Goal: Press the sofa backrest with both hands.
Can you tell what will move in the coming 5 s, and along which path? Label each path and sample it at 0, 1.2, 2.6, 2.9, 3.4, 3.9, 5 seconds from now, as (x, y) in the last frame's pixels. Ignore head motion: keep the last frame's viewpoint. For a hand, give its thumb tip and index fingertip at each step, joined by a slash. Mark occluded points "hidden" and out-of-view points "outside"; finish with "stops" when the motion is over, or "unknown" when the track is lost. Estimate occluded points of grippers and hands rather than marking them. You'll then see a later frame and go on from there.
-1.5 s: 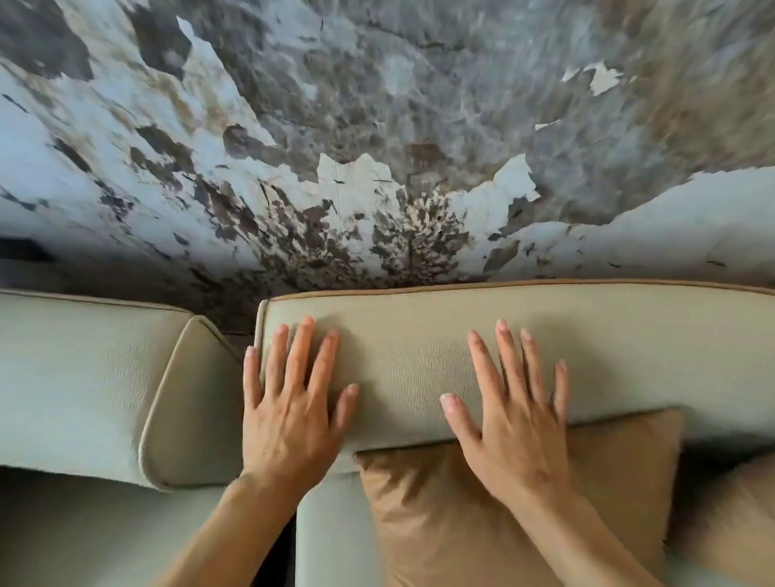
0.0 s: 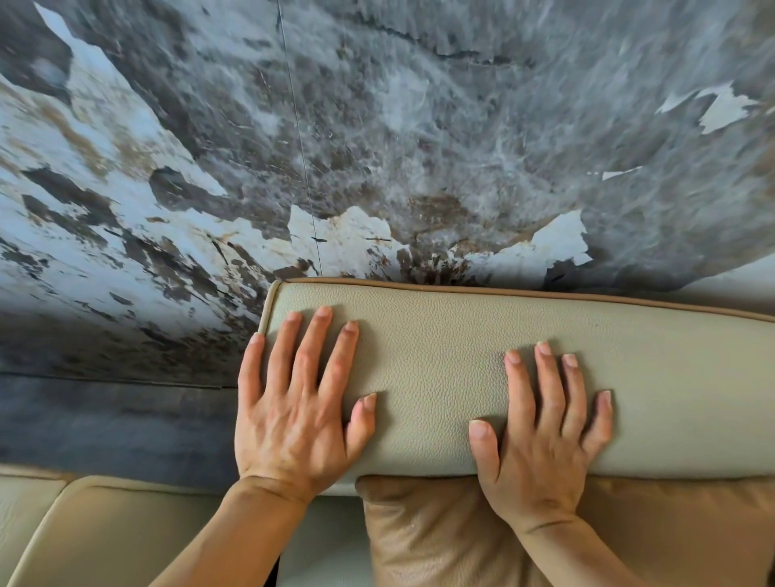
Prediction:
beige leather sofa chaise section: (533, 424) (533, 414) (490, 430) stops
beige leather sofa section with curved armrest: (103, 539) (103, 539) (103, 539) (103, 539) (103, 539) (103, 539) outside
left hand: (361, 382)/(336, 319) (380, 324)/(358, 271) unknown
right hand: (484, 403)/(522, 344) (489, 349)/(529, 302) unknown

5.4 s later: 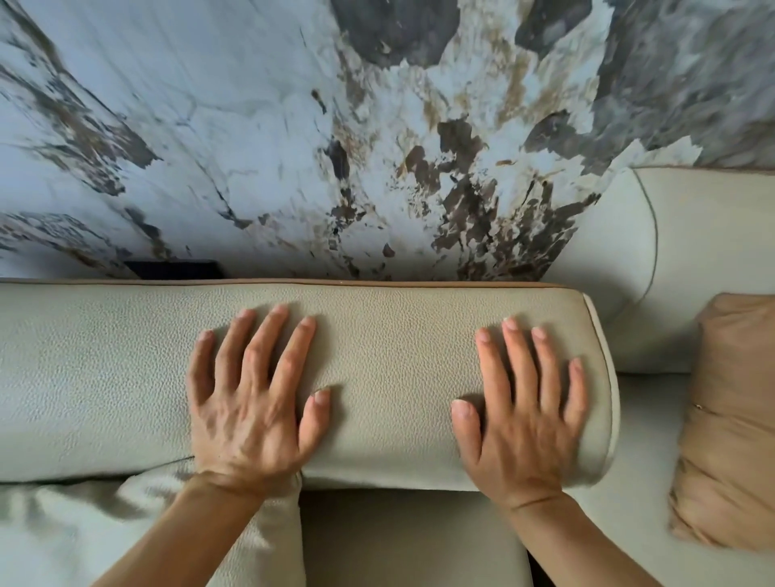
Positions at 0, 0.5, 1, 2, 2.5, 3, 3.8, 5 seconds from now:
beige leather sofa section with curved armrest: (327, 448) (341, 410) (351, 389) (353, 367) (59, 538) stops
left hand: (319, 372)/(295, 310) (325, 311)/(299, 260) (324, 271)/(301, 223) (323, 240)/(297, 200) (318, 282)/(287, 230) (73, 407)/outside unknown
right hand: (464, 379)/(490, 320) (454, 309)/(475, 260) (443, 264)/(460, 222) (431, 232)/(447, 191) (430, 235)/(445, 190) (490, 280)/(536, 115) unknown

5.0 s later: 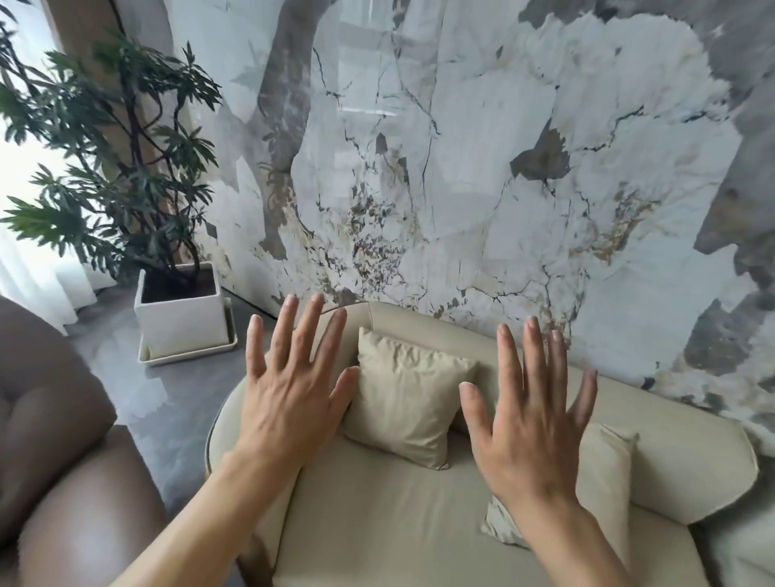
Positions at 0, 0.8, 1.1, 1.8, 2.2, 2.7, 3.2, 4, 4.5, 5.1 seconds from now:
beige leather sofa section with curved armrest: (424, 496) (424, 496) (424, 496) (442, 396) (414, 394) (418, 385) (423, 382) (422, 375) (427, 374) (441, 476)
left hand: (345, 362)/(328, 311) (354, 278)/(351, 248) (358, 287)/(358, 267) (383, 331)/(383, 316) (387, 328)/(388, 311) (391, 322)/(392, 307) (397, 316)/(398, 301) (402, 309)/(405, 294) (404, 307)/(405, 294) (389, 288)/(393, 282)
right hand: (469, 380)/(509, 324) (426, 293)/(454, 271) (411, 291)/(433, 283) (405, 342)/(420, 331) (409, 338)/(424, 328) (413, 332)/(427, 323) (417, 326)/(432, 317) (421, 321)/(436, 312) (422, 320)/(437, 310) (417, 301)/(433, 298)

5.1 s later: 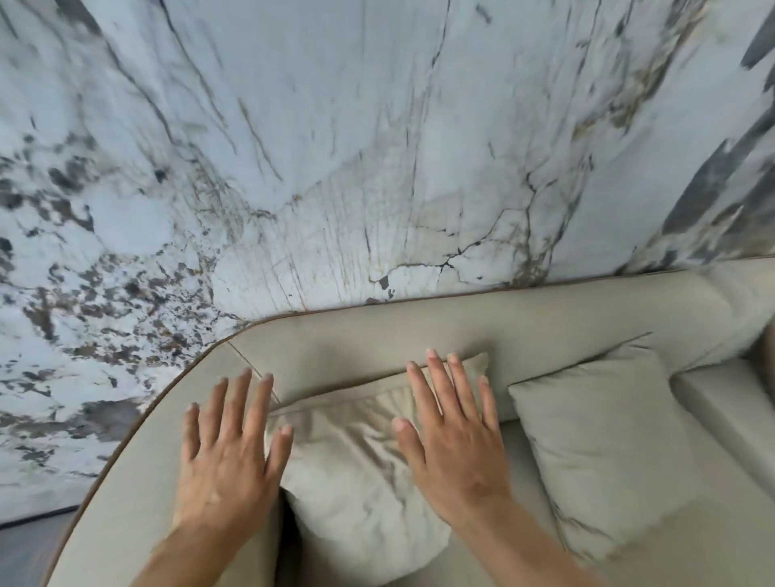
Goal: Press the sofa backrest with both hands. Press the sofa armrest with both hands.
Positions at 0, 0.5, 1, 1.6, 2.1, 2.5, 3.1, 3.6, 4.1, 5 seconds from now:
beige leather sofa section with curved armrest: (515, 466) (515, 466) (515, 466) (515, 466) (515, 466) (515, 466) (515, 466) (515, 466) outside outside
left hand: (286, 426)/(266, 382) outside/(174, 526) unknown
right hand: (402, 417)/(416, 371) outside/(699, 401) unknown

